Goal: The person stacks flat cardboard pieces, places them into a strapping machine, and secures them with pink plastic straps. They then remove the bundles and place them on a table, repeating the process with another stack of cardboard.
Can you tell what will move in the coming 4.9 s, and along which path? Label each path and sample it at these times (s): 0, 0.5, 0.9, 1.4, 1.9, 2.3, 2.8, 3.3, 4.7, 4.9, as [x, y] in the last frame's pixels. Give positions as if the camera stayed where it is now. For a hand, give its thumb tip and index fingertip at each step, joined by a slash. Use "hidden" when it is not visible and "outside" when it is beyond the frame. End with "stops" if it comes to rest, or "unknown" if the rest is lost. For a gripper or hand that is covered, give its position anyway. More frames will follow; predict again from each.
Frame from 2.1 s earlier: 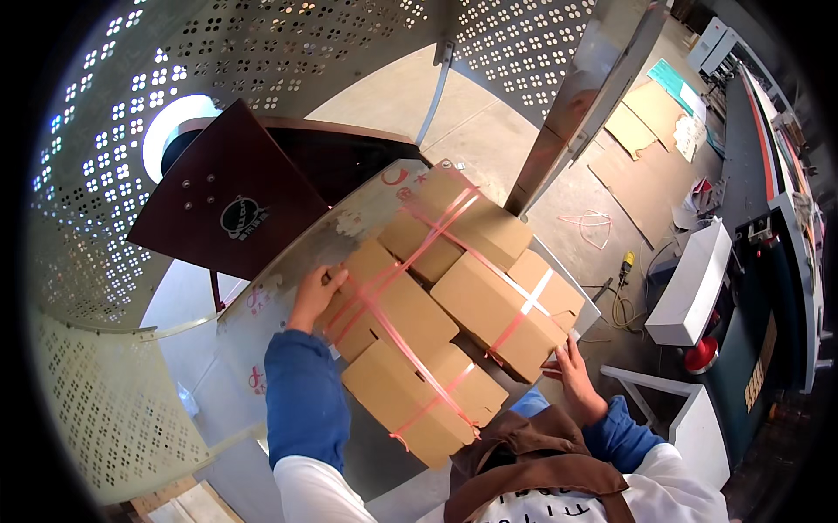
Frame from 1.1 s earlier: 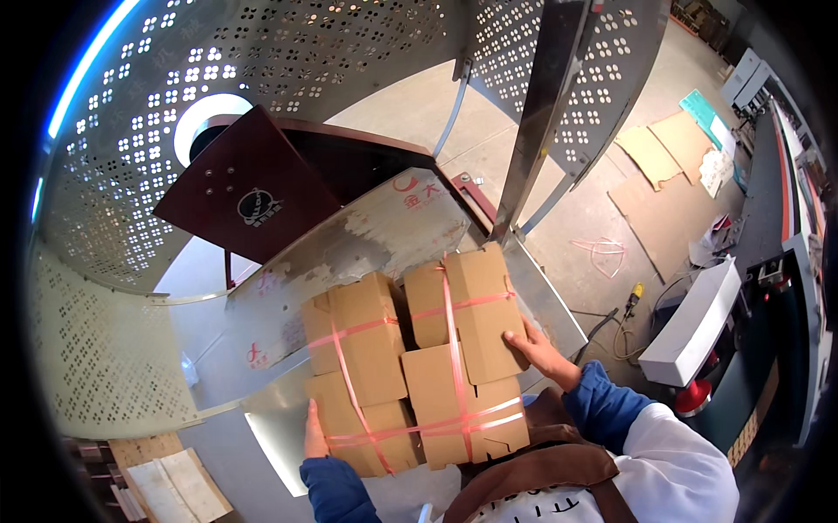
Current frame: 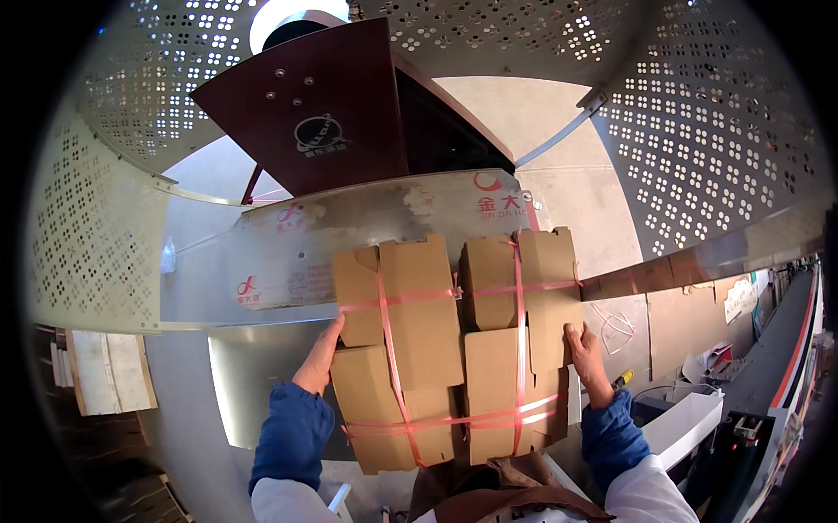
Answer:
left hand: [341, 316]/[361, 319] [351, 321]/[361, 323] [355, 322]/[364, 324] [355, 321]/[362, 321] [355, 318]/[363, 320] [354, 316]/[363, 323] [355, 312]/[366, 316] [351, 310]/[364, 311] [357, 311]/[363, 311] [361, 309]/[368, 311]
right hand: [568, 325]/[570, 324] [528, 344]/[525, 319] [526, 343]/[524, 319] [523, 343]/[520, 318] [521, 344]/[520, 319] [519, 344]/[519, 318] [522, 343]/[521, 318] [528, 333]/[525, 309] [516, 342]/[520, 307] [516, 343]/[520, 307]

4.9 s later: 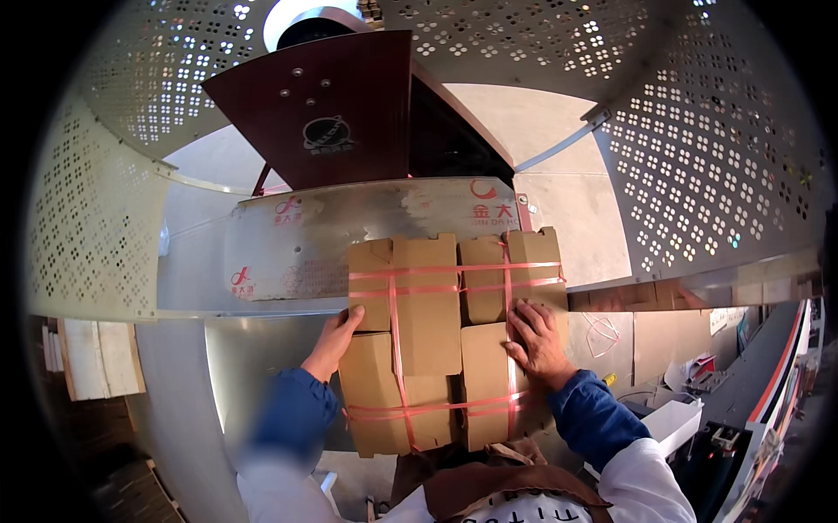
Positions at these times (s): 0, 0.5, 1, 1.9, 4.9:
large cross-strapped cardboard bundle: [456, 340] [453, 339] [452, 339] [454, 342] [243, 417]
left hand: [359, 308]/[365, 310] [364, 313]/[367, 315] [364, 310]/[366, 309] [360, 308]/[362, 310] outside
right hand: [506, 346]/[512, 313] [506, 346]/[510, 315] [505, 343]/[510, 313] [501, 343]/[507, 311] outside

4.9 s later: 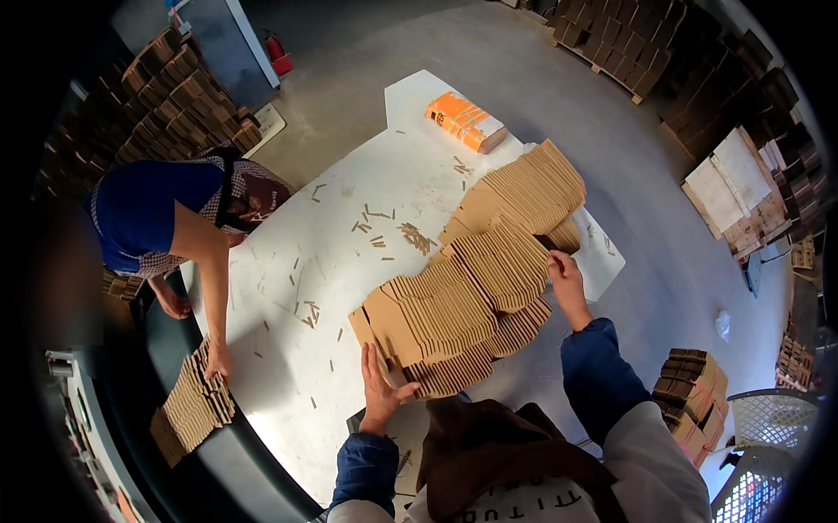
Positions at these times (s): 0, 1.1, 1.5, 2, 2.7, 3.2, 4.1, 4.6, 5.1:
thick stack of flat cardboard pieces: [452, 311] [430, 350] [588, 461] outside outside outside outside outside outside
left hand: [423, 388]/[370, 346] [405, 402]/[395, 371] [547, 468]/[576, 429] [597, 520]/[587, 508] outside outside outside outside outside
right hand: [549, 260]/[552, 252] [499, 326]/[488, 303] [618, 486]/[614, 470] outside outside outside outside outside outside

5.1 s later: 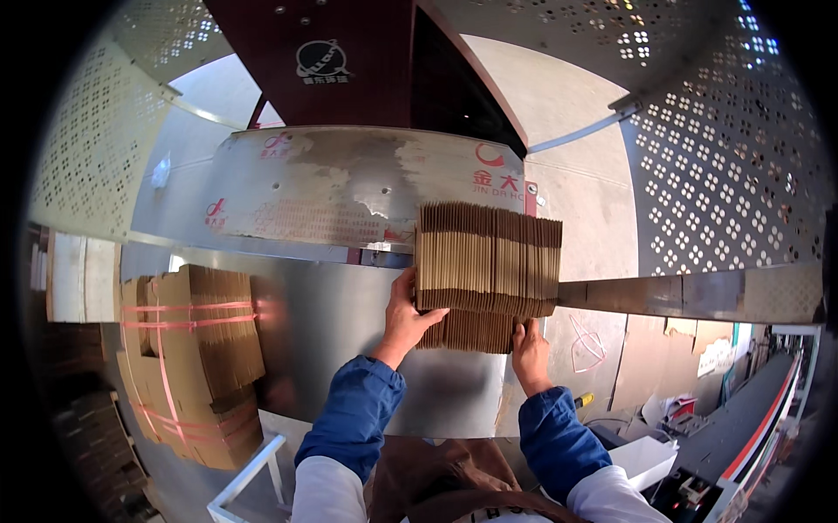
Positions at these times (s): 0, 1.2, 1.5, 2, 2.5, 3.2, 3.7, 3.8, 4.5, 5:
thick stack of flat cardboard pieces: [487, 275] [486, 268] [488, 268] [484, 270] [480, 270] [438, 327] [431, 368] stops
left hand: [445, 309]/[416, 270] [448, 303]/[424, 259] [449, 303]/[423, 258] [450, 302]/[424, 258] [446, 300]/[421, 259] [411, 368]/[382, 326] [372, 405]/[354, 350] [375, 404]/[357, 352] [382, 404]/[360, 359] [385, 403]/[362, 361]
right hand: [517, 327]/[525, 328] [518, 327]/[524, 326] [517, 327]/[525, 326] [516, 327]/[523, 321] [512, 326]/[520, 320] [488, 376]/[502, 357] [488, 403]/[486, 347] [489, 402]/[487, 347] stops

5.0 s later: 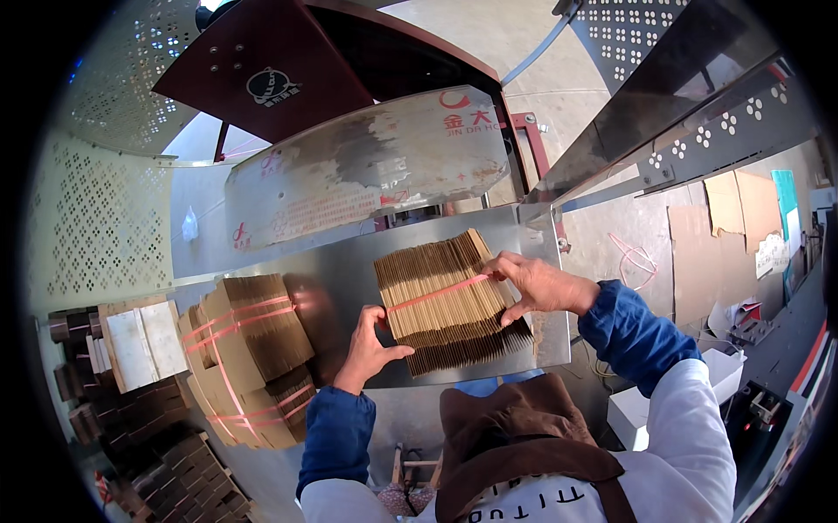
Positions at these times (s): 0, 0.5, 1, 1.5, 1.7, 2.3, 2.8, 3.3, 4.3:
thick stack of flat cardboard pieces: [448, 302] [450, 302] [449, 303] [361, 325] [333, 334] [384, 331] [385, 330] [380, 332] [451, 289]
left hand: [412, 351]/[383, 316] [418, 346]/[389, 316] [409, 329]/[379, 300] [316, 346]/[314, 331] [292, 356]/[288, 341] [357, 359]/[358, 338] [361, 369]/[340, 335] [368, 370]/[352, 349] [403, 313]/[384, 289]
right hand: [505, 323]/[492, 274] [504, 313]/[492, 278] [515, 280]/[511, 258] [413, 323]/[416, 282] [394, 311]/[405, 295] [416, 361]/[417, 327] [442, 301]/[436, 271] [442, 309]/[441, 281] [526, 228]/[527, 225]

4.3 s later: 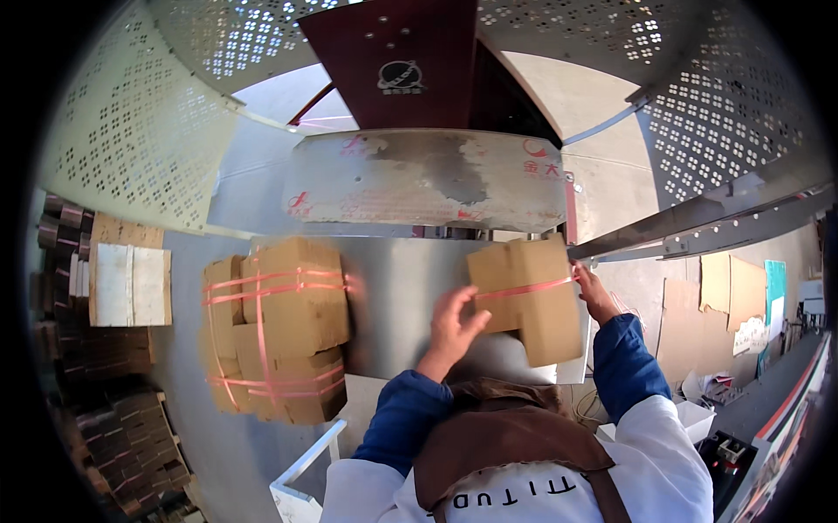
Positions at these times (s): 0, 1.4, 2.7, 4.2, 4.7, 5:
thick stack of flat cardboard pieces: [528, 297] [464, 331] [350, 329] hidden hidden hidden
left hand: [479, 311]/[464, 287] [396, 362]/[363, 345] outside outside outside outside
right hand: [575, 266]/[570, 264] [519, 313]/[503, 313] [378, 426]/[378, 419] outside outside outside

